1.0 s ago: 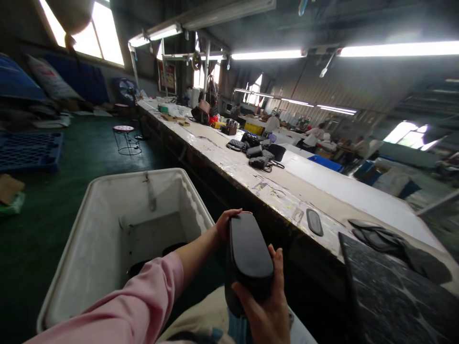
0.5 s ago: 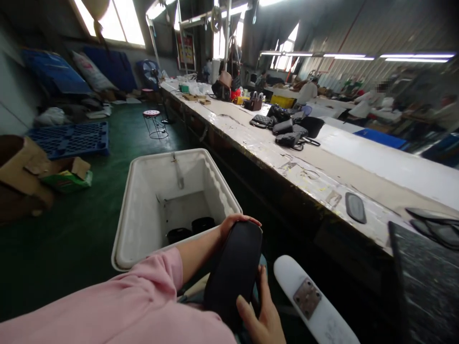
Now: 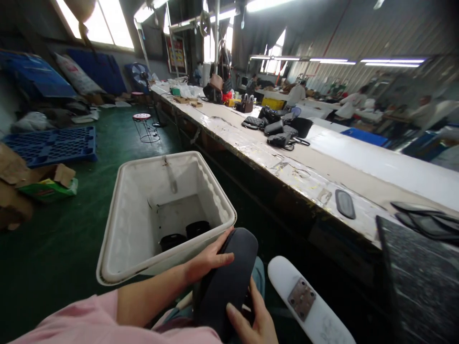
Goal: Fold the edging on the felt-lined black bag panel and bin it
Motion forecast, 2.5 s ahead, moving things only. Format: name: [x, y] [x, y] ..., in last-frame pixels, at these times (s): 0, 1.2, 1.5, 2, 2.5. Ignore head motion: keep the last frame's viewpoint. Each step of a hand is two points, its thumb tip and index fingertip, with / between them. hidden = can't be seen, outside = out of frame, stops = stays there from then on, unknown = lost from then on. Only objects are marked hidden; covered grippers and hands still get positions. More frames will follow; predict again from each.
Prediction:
black leather zip bag: [228, 282] [231, 277] [227, 280] [226, 262] [224, 248]
left hand: [235, 250]/[238, 228] [254, 248]/[261, 236] [257, 247]/[260, 242] unknown
right hand: [239, 297]/[247, 274] [262, 257]/[261, 242] [262, 256]/[259, 247] unknown

